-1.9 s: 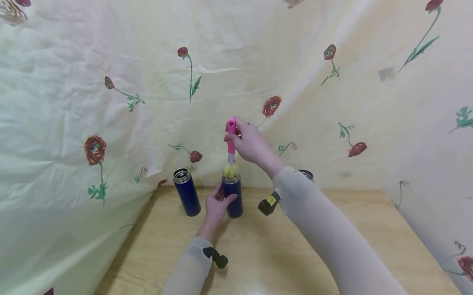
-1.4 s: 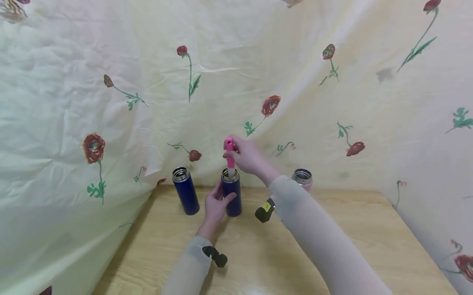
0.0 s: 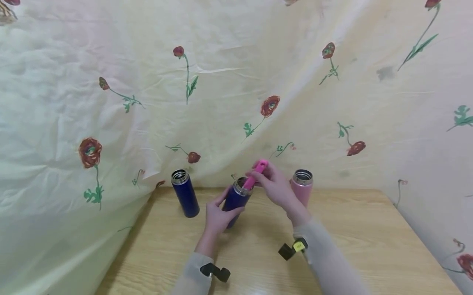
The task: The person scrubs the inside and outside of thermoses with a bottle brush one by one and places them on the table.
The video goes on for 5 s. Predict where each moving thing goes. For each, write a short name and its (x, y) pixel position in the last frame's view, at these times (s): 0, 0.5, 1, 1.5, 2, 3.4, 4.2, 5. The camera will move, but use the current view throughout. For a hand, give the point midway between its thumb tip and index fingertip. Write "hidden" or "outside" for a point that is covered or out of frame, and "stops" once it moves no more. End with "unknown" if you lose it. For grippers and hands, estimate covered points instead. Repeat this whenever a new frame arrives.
bottle brush with pink handle and yellow sponge: (248, 185) (260, 201) (264, 206) (277, 204) (286, 205) (263, 210) (262, 207) (271, 203)
dark blue thermos: (234, 203) (241, 207) (242, 209) (242, 209) (243, 213) (245, 214) (246, 211) (239, 209)
left hand: (245, 196) (252, 207) (253, 210) (253, 210) (255, 214) (260, 216) (258, 213) (251, 211)
right hand: (259, 171) (279, 194) (292, 204) (313, 198) (326, 197) (274, 207) (284, 200) (305, 201)

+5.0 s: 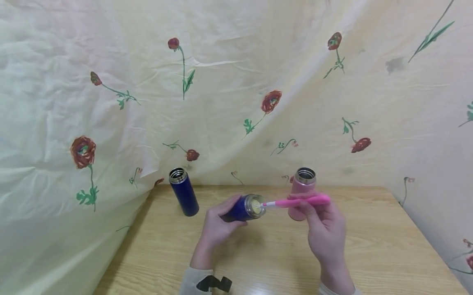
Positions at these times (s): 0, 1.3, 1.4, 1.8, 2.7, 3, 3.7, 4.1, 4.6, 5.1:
bottle brush with pink handle and yellow sponge: (273, 204) (297, 204) (298, 203) (293, 207) (277, 214) (269, 218) (263, 206) stops
dark blue thermos: (239, 209) (235, 206) (235, 205) (236, 213) (237, 219) (239, 220) (245, 211) (240, 206) (243, 209) (243, 210)
left hand: (252, 210) (248, 209) (248, 209) (249, 214) (247, 220) (250, 222) (256, 212) (252, 207) (254, 211) (254, 211)
right hand: (309, 202) (345, 195) (346, 195) (338, 203) (317, 212) (299, 216) (278, 201) (280, 203) stops

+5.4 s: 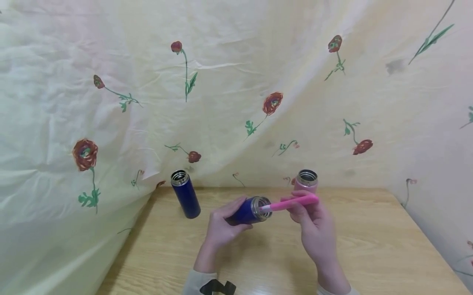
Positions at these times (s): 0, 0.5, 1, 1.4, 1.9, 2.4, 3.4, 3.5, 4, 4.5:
bottle brush with pink handle and yellow sponge: (268, 208) (279, 206) (287, 207) (293, 206) (303, 205) (342, 201) (307, 189) (308, 189) (314, 188) (312, 189)
dark blue thermos: (245, 211) (245, 212) (244, 214) (241, 212) (238, 211) (230, 206) (244, 219) (244, 219) (241, 214) (241, 219)
left hand: (256, 213) (257, 214) (256, 215) (254, 214) (252, 213) (242, 207) (250, 201) stops
right hand: (300, 199) (317, 198) (330, 200) (339, 200) (351, 195) (406, 203) (354, 187) (355, 187) (367, 188) (362, 188)

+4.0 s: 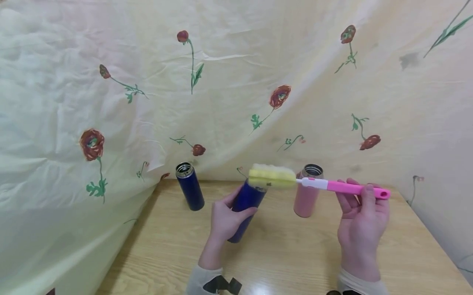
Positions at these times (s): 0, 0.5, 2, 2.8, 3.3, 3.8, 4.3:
bottle brush with pink handle and yellow sponge: (320, 184) (318, 185) (334, 192) (324, 188) (318, 187) (306, 194) (312, 199)
dark blue thermos: (245, 208) (246, 213) (245, 213) (253, 207) (256, 209) (253, 210) (244, 212)
left hand: (258, 196) (257, 196) (256, 200) (263, 206) (266, 210) (264, 209) (257, 206)
right hand: (375, 185) (369, 185) (388, 189) (380, 185) (373, 186) (357, 197) (370, 206)

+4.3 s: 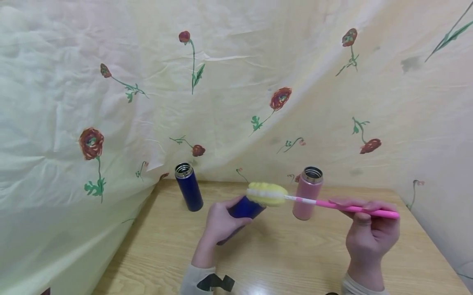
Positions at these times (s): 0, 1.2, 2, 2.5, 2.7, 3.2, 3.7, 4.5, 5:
bottle brush with pink handle and yellow sponge: (311, 202) (329, 199) (323, 198) (319, 198) (318, 200) (313, 203) (308, 210) (298, 228) (310, 211)
dark blue thermos: (242, 214) (252, 215) (258, 220) (256, 220) (257, 220) (255, 218) (250, 214) (246, 211) (255, 217)
left hand: (256, 208) (257, 198) (264, 200) (263, 200) (263, 199) (258, 197) (252, 195) (248, 192) (258, 197)
right hand: (369, 210) (375, 203) (369, 200) (365, 200) (363, 200) (356, 201) (348, 201) (332, 205) (351, 200)

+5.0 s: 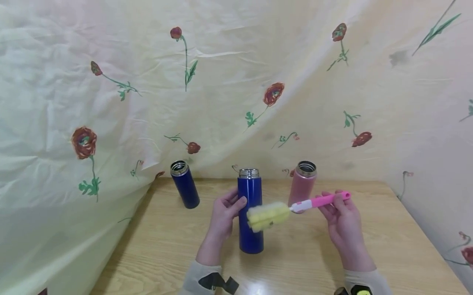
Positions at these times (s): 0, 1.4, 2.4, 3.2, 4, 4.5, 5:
bottle brush with pink handle and yellow sponge: (305, 205) (317, 196) (300, 212) (301, 214) (320, 197) (323, 195) (323, 194)
dark blue thermos: (251, 212) (257, 217) (247, 206) (252, 208) (257, 220) (253, 213) (258, 218)
left hand: (254, 192) (266, 200) (251, 188) (255, 192) (266, 201) stops
right hand: (343, 193) (359, 194) (336, 195) (337, 194) (366, 193) (370, 193) (370, 193)

